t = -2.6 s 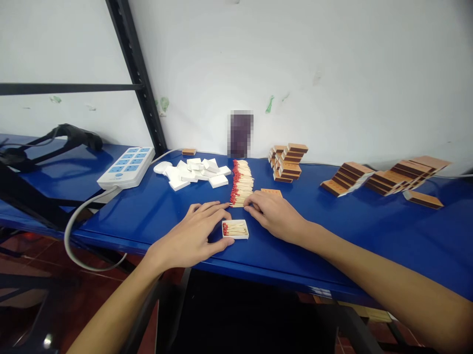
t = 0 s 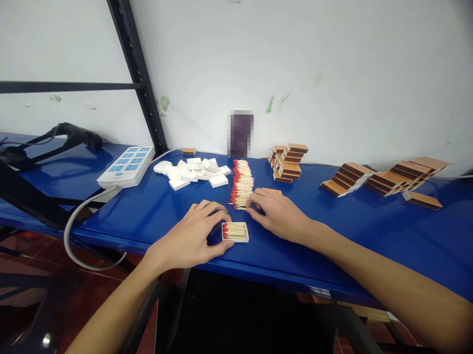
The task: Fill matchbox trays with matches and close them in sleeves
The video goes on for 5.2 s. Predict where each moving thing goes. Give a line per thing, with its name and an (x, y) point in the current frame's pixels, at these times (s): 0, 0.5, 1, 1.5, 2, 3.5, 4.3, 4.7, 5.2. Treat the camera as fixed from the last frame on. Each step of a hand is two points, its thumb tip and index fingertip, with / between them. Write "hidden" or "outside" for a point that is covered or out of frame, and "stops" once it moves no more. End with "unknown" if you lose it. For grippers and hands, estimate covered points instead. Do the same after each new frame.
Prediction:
right hand: (250, 208)/(250, 212) (249, 211)/(251, 214) (250, 211)/(251, 215) (249, 210)/(251, 213) (249, 212)/(251, 216) (251, 210)/(251, 209) (251, 211)/(254, 213) (252, 211)/(256, 217) (252, 214)/(257, 220)

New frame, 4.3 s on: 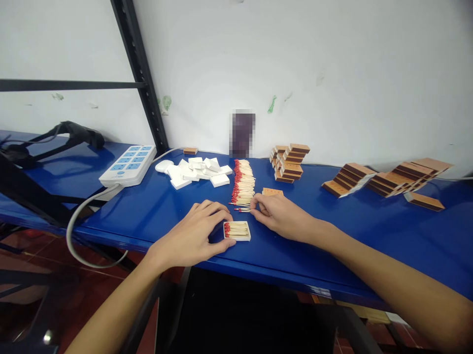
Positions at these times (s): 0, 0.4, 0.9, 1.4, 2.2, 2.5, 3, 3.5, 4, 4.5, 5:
red-tipped match: (245, 211) (246, 213) (245, 214) (246, 216) (236, 227) hidden hidden hidden hidden hidden hidden
red-tipped match: hidden hidden (241, 208) (241, 208) (241, 208) (241, 208) (241, 208) (240, 210) (237, 221) hidden hidden
right hand: (253, 210)/(255, 213) (253, 211)/(257, 217) (253, 214)/(258, 219) (253, 214)/(257, 219) (246, 233)/(249, 235) (242, 231)/(246, 235) (250, 209)/(248, 209) (250, 210)/(250, 214) (246, 218)/(249, 223) (248, 210)/(248, 211) (248, 206)/(250, 210)

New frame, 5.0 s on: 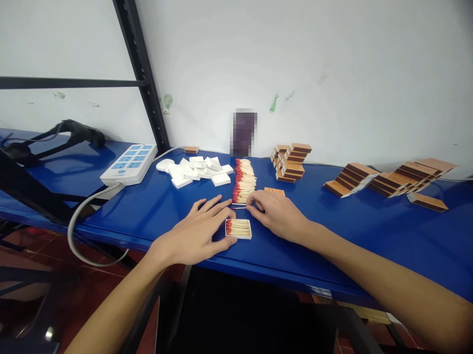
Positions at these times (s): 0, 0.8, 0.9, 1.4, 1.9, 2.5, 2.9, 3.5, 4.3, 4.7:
red-tipped match: (239, 206) (242, 208) (239, 216) hidden hidden hidden hidden hidden hidden hidden
right hand: (250, 205)/(251, 209) (252, 208)/(254, 213) (250, 214)/(251, 219) (255, 204)/(254, 206) (253, 203)/(253, 207) (252, 205)/(251, 209) (252, 207)/(247, 207) (252, 205)/(250, 209) (251, 213)/(250, 216) (251, 213)/(255, 217)

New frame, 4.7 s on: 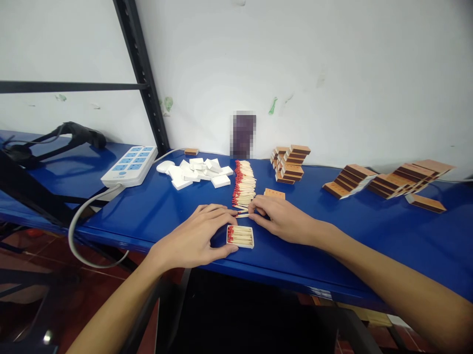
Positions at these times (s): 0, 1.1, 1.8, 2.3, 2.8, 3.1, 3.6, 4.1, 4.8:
white matchbox tray: (240, 236) (238, 232) (237, 228) (236, 230) (231, 232) hidden hidden hidden hidden
orange matchbox sleeve: (275, 195) (272, 197) (273, 202) (261, 230) (247, 232) (240, 233) (334, 170) (333, 182) (334, 186)
left hand: (237, 248)/(238, 231) (235, 245)/(242, 219) (234, 237)/(246, 224) (234, 241)/(237, 225) (235, 248)/(240, 224) (239, 253)/(242, 227) (236, 240)/(238, 226) (235, 233)/(235, 227) (215, 189)/(211, 192)
right hand: (251, 214)/(255, 218) (265, 202)/(267, 199) (277, 210)/(278, 203) (269, 242)/(266, 230) (253, 243)/(252, 232) (245, 247)/(244, 237) (326, 178)/(332, 176) (335, 187)/(341, 189) (263, 213)/(263, 213)

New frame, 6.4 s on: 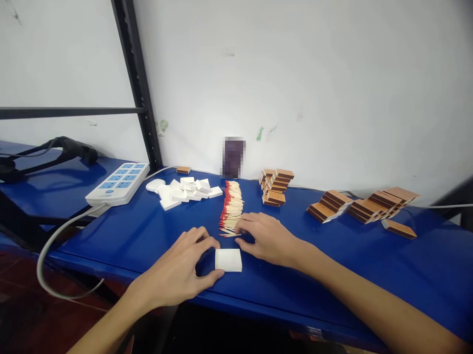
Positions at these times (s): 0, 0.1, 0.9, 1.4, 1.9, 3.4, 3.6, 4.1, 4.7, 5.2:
red-tipped match: (231, 235) (230, 235) (228, 255) hidden hidden hidden hidden hidden hidden hidden
right hand: (241, 237)/(242, 237) (237, 236)/(239, 237) (245, 251)/(245, 255) (242, 234)/(240, 236) (237, 232)/(238, 237) (240, 231)/(240, 234) (239, 230)/(240, 235) (239, 228)/(241, 234) (242, 232)/(242, 239) (239, 234)/(239, 241)

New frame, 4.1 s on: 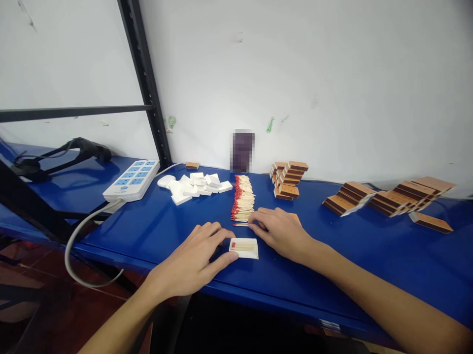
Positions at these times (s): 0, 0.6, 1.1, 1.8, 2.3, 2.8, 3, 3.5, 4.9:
red-tipped match: (242, 225) (244, 231) (242, 233) (242, 227) (239, 230) (236, 243) (237, 242) hidden hidden
left hand: (236, 254)/(238, 244) (235, 260)/(235, 245) (238, 263)/(233, 249) (235, 262)/(232, 249) (235, 258)/(233, 243) (233, 255)/(231, 246) (233, 256)/(231, 246) (235, 258)/(236, 244) (237, 261)/(235, 250)
right hand: (251, 223)/(253, 229) (254, 226)/(254, 233) (251, 228)/(252, 235) (251, 224)/(253, 231) (249, 229)/(249, 232) (247, 240)/(246, 242) (248, 243)/(247, 244) (251, 222)/(252, 225) (245, 229)/(235, 231)

